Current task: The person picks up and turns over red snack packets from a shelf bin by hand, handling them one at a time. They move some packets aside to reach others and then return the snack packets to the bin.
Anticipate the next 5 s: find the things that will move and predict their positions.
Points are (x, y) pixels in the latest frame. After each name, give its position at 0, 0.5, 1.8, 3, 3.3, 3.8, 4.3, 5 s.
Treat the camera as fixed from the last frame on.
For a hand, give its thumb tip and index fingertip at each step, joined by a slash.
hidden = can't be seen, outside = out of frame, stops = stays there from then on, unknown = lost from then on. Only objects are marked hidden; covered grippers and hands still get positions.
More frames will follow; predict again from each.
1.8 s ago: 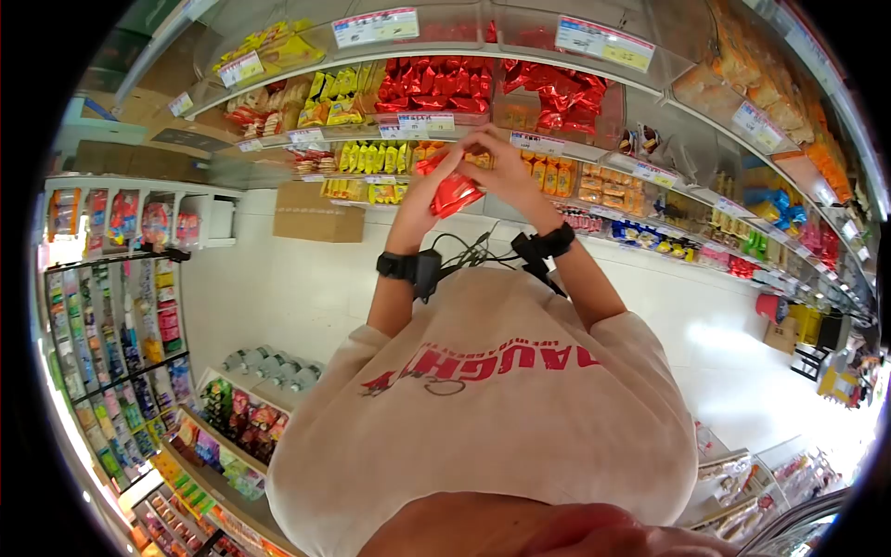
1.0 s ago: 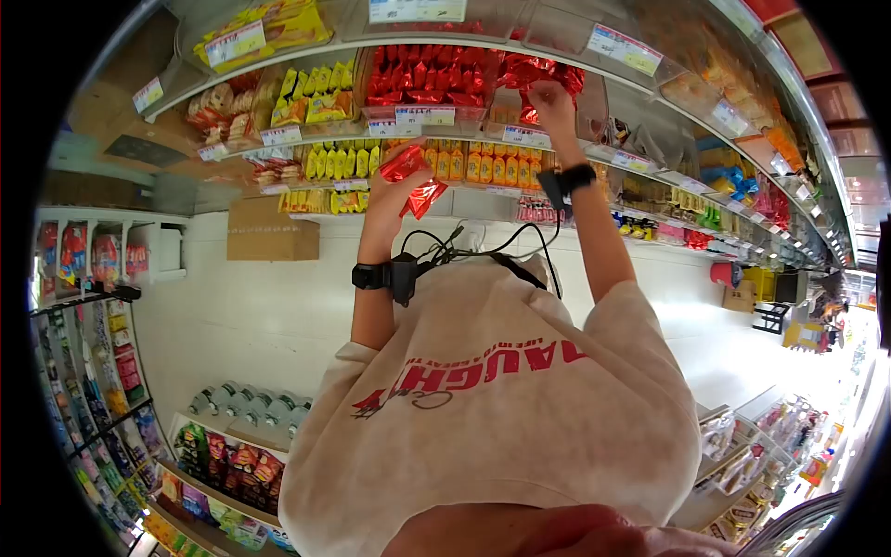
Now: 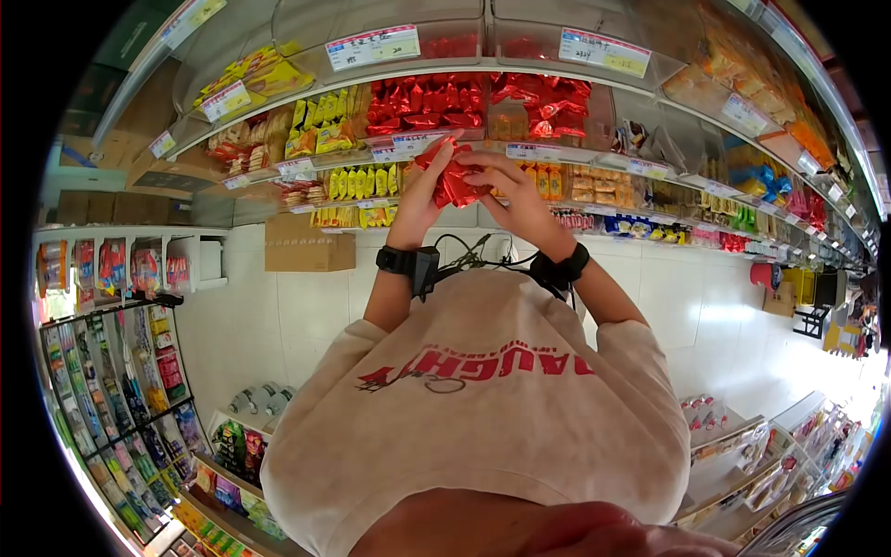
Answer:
bunch of red snack packets: (448, 175) (398, 185) (393, 220) (508, 171) (506, 168) (402, 141) (377, 115) hidden
red snack packet: (464, 182) (405, 192) (454, 165) (521, 180) (518, 179) (417, 144) (386, 116) hidden
left hand: (435, 139)/(461, 131) (371, 160)/(393, 129) (391, 207)/(391, 177) (520, 168)/(495, 146) (516, 162)/(487, 137) (394, 130)/(397, 118) (361, 103)/(379, 96) (388, 59)/(388, 54)
right hand: (476, 193)/(469, 180) (413, 219)/(403, 187) (474, 173)/(472, 145) (511, 203)/(525, 162) (515, 199)/(525, 158) (404, 157)/(434, 123) (380, 125)/(413, 104) (401, 72)/(409, 57)

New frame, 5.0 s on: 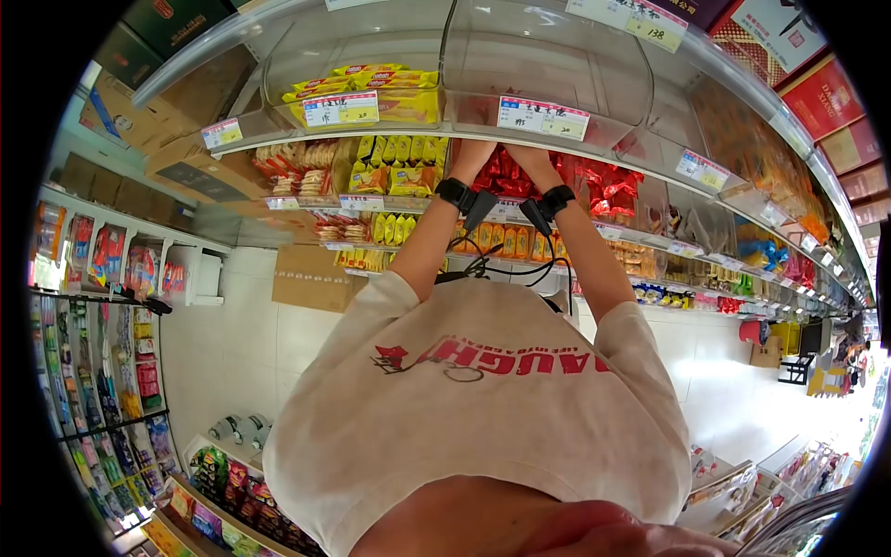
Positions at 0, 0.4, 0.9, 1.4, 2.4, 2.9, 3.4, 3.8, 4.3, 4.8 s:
red snack packet: hidden hidden hidden hidden hidden hidden hidden hidden (614, 246) (522, 225)
left hand: (504, 120)/(496, 113) (494, 126)/(484, 122) (490, 127)/(489, 117) (474, 155)/(472, 130) (459, 148)/(469, 132) (486, 153)/(499, 125) (510, 167)/(503, 136) (538, 218)/(536, 201) (622, 250)/(618, 222) (547, 232)/(540, 227)
right hand: (494, 132)/(501, 118) (487, 142)/(488, 129) (504, 132)/(507, 114) (492, 128)/(499, 107) (494, 130)/(500, 124) (495, 161)/(503, 133) (624, 199)/(623, 191) (593, 174)/(605, 168) (624, 250)/(623, 230) (580, 170)/(586, 168)

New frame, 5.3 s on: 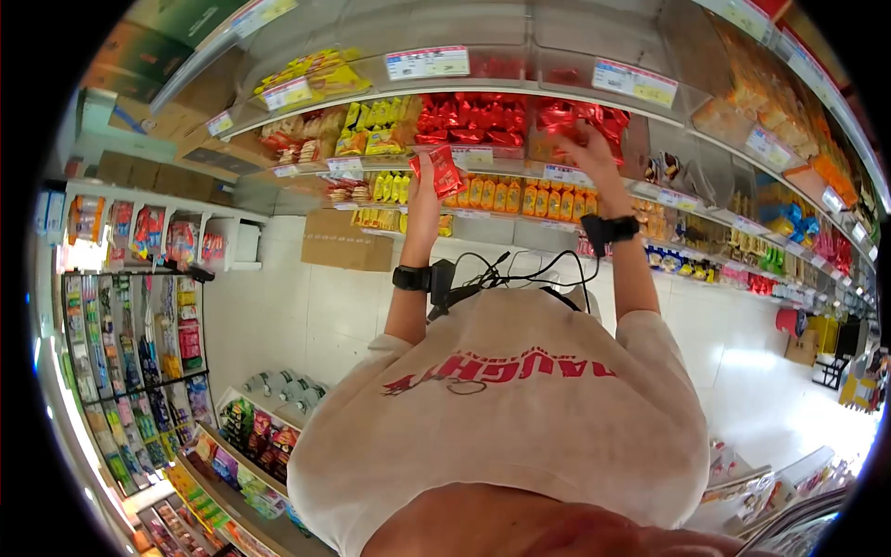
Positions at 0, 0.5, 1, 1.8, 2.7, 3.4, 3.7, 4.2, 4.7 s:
red snack packet: (441, 171) (470, 153) (418, 182) (445, 162) (429, 153) (470, 106) (475, 101) hidden hidden
left hand: (421, 156)/(449, 157) (481, 154)/(485, 146) (408, 161)/(424, 157) (413, 149)/(447, 141) (416, 137)/(430, 140) (451, 88)/(460, 83) (460, 85)/(461, 77) (465, 92)/(464, 71) (450, 91)/(450, 74)
right hand: (558, 138)/(565, 130) (495, 181)/(505, 156) (556, 123)/(572, 122) (459, 177)/(472, 150) (424, 156)/(441, 140) (459, 109)/(490, 81) (459, 105)/(488, 78) (469, 83)/(486, 61) (449, 77)/(467, 65)

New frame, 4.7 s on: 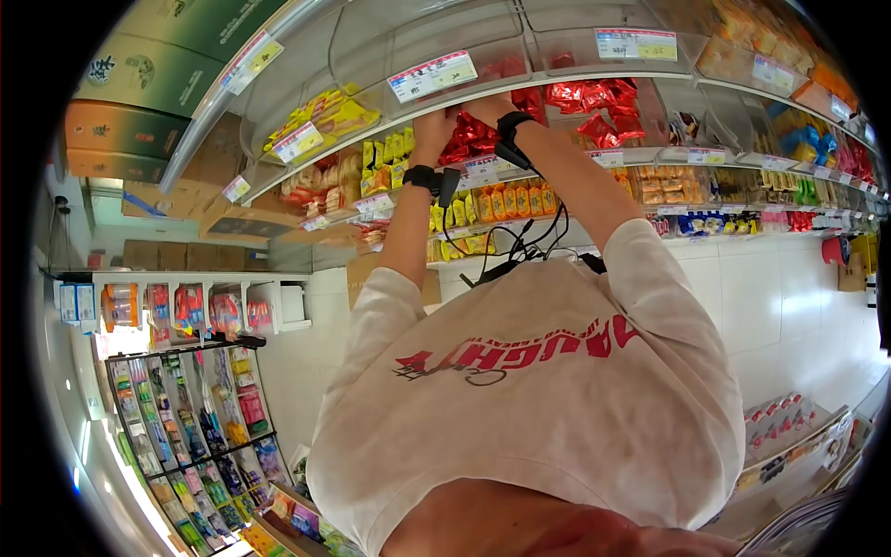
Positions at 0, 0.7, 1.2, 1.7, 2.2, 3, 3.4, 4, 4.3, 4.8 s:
left hand: (458, 105)/(453, 89) (452, 96)/(451, 87) (471, 114)/(471, 96) (469, 128)/(462, 103) (453, 193)/(451, 175) (469, 122)/(452, 121) (455, 120)/(440, 108) (444, 109)/(440, 95) (448, 124)/(432, 108) (449, 111)/(443, 101)
right hand: (453, 92)/(466, 76) (453, 98)/(463, 90) (465, 102)/(465, 74) (477, 95)/(477, 76) (470, 101)/(481, 73) (533, 180)/(533, 163) (483, 111)/(495, 88) (467, 91)/(468, 78) (469, 94)/(470, 75) (475, 100)/(466, 80)

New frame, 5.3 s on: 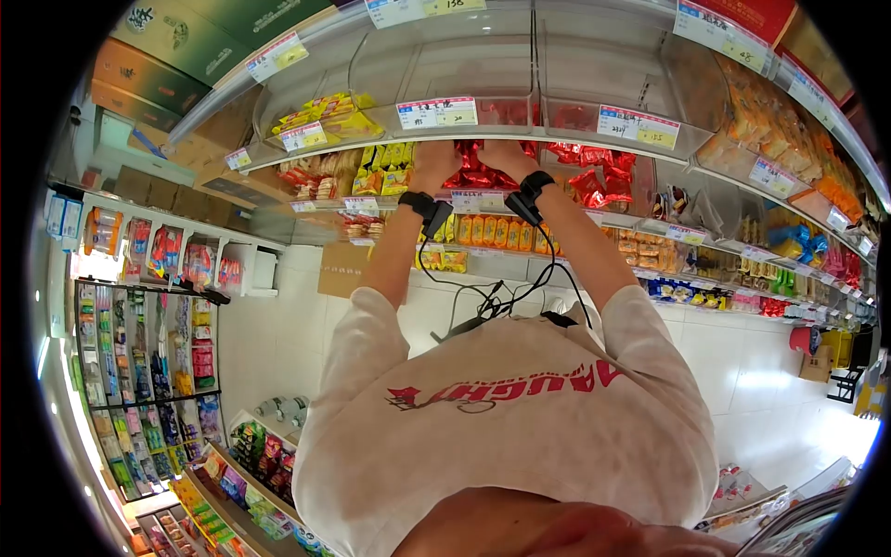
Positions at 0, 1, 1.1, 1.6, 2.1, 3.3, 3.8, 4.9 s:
red snack packet: hidden hidden hidden hidden hidden (545, 198) (538, 208) (529, 221)
left hand: (454, 151)/(451, 131) (297, 429)/(328, 372) (282, 431)/(322, 386) (439, 328)/(439, 323) (557, 231)/(564, 229) (553, 197)/(554, 192) (541, 191)/(547, 192) (524, 200)/(533, 187)
right hand: (481, 147)/(483, 133) (557, 204)/(556, 185) (568, 214)/(567, 196) (593, 225)/(595, 212) (577, 189)/(591, 176) (595, 158)/(606, 146) (603, 165)/(612, 151) (589, 211)/(591, 193)

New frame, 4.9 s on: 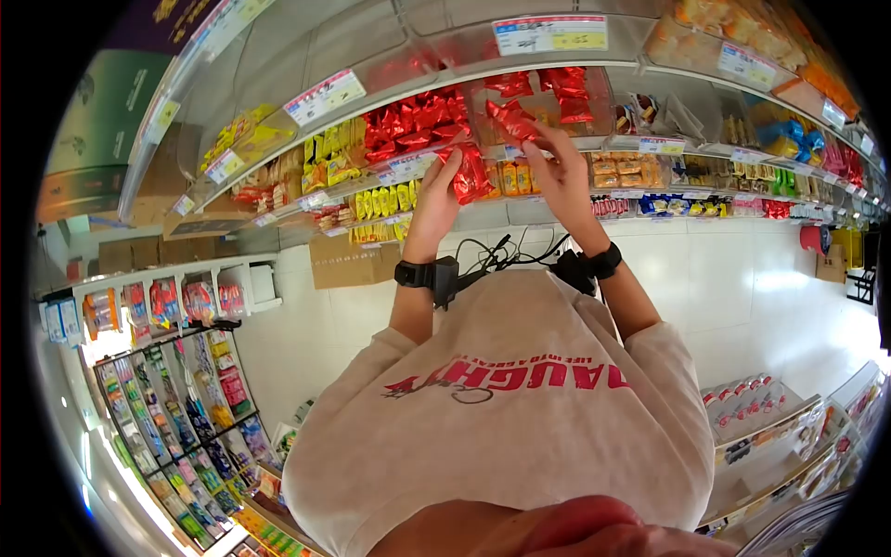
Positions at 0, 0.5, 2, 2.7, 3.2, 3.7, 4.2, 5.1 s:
red snack packet: (468, 173) (406, 204) (402, 190) (437, 172) (423, 186) (382, 238) (375, 235) (478, 146)
red snack packet: (512, 123) (451, 154) (404, 187) (442, 172) (428, 187) (385, 238) (377, 234) (481, 147)
red snack packet: hidden (500, 123) (500, 123) (513, 93) (451, 153) (402, 227) (391, 230) (490, 150)
left hand: (454, 153)/(465, 135) (385, 193)/(405, 170) (412, 187)/(406, 166) (444, 161)/(441, 148) (416, 175)/(424, 161) (369, 227)/(380, 209) (373, 222)/(381, 206) (478, 138)/(479, 126)
right hand: (530, 146)/(528, 124) (470, 170)/(469, 148) (522, 99)/(524, 93) (519, 110)/(525, 89) (468, 153)/(463, 130) (392, 211)/(388, 204) (376, 242)/(367, 223) (486, 174)/(501, 123)

